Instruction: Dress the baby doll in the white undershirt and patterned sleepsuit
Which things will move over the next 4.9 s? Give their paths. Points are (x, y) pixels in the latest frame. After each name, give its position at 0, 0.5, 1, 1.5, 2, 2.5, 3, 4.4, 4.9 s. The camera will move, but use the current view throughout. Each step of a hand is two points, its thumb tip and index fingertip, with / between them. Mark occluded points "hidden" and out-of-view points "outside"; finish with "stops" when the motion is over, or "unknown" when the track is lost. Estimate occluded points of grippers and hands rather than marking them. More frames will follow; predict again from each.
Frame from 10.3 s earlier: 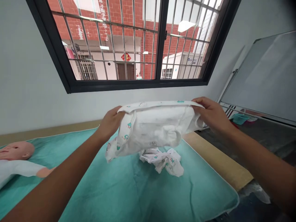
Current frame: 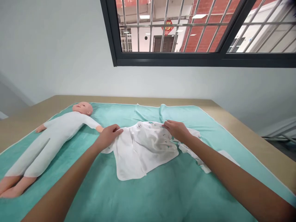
white baby shirt with printed sleeves: (141, 148) (132, 148) (148, 141) (148, 141) (148, 141) (149, 137) (149, 138) (149, 136) (148, 136)
right hand: (164, 126)/(167, 131) (182, 111)/(183, 121) (190, 116)/(190, 113) (198, 112)/(201, 110) (195, 115)/(199, 109) (156, 145)/(159, 152) (162, 159)/(164, 158) unknown

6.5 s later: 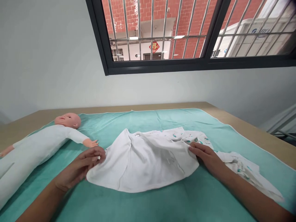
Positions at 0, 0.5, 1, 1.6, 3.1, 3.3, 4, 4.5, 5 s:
white baby shirt with printed sleeves: (144, 160) (143, 160) (142, 161) (145, 157) (153, 156) (153, 156) (151, 156) (150, 156) (148, 155)
left hand: (97, 158)/(101, 156) (106, 155)/(106, 154) (100, 147)/(97, 149) (103, 135)/(105, 134) (145, 138)/(145, 134) (145, 139)/(144, 133) (156, 146)/(154, 138) (149, 145)/(146, 135) (142, 141)/(141, 134)
right hand: (189, 145)/(193, 154) (191, 142)/(190, 137) (183, 137)/(174, 133) (192, 131)/(185, 126) (191, 129)/(193, 130) (191, 128)/(195, 129) (184, 134)/(181, 130) (156, 178)/(152, 154) (160, 177)/(148, 167)

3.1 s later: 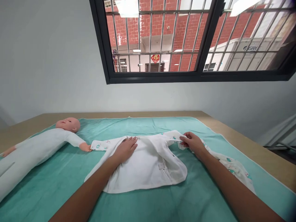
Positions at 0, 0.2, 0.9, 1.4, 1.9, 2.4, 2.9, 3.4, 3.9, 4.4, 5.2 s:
white baby shirt with printed sleeves: (143, 162) (143, 162) (142, 162) stops
left hand: (137, 144)/(138, 140) (137, 145)/(138, 140) (146, 152)/(146, 144) (141, 151)/(139, 142) (135, 147)/(134, 140) (135, 146)/(134, 139) (136, 146)/(135, 139) (135, 145)/(135, 139) (135, 145)/(133, 139) (135, 144)/(134, 139) (140, 150)/(141, 142)
right hand: (180, 137)/(183, 138) (180, 136)/(184, 137) (173, 141)/(170, 137) (143, 182)/(141, 160) (144, 180)/(135, 171) (147, 136)/(149, 135) (146, 136)/(147, 135) (146, 135)/(148, 136) (147, 132)/(149, 134) (147, 133)/(149, 134) (153, 159)/(148, 152)

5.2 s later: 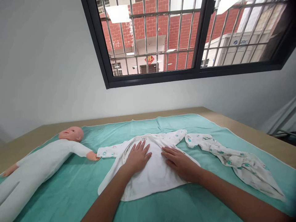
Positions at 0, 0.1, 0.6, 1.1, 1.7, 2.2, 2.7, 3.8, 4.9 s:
left hand: (151, 153)/(150, 145) (150, 152)/(149, 145) (154, 153)/(153, 146) (165, 161)/(163, 150) (164, 161)/(163, 150) (142, 146)/(145, 141) (139, 147)/(138, 141) (138, 148)/(137, 143) (138, 149)/(137, 146)
right hand: (166, 161)/(159, 154) (167, 160)/(160, 154) (172, 154)/(163, 147) (175, 146)/(180, 150) (171, 150)/(166, 146) (151, 159)/(145, 148) (150, 149)/(150, 140) stops

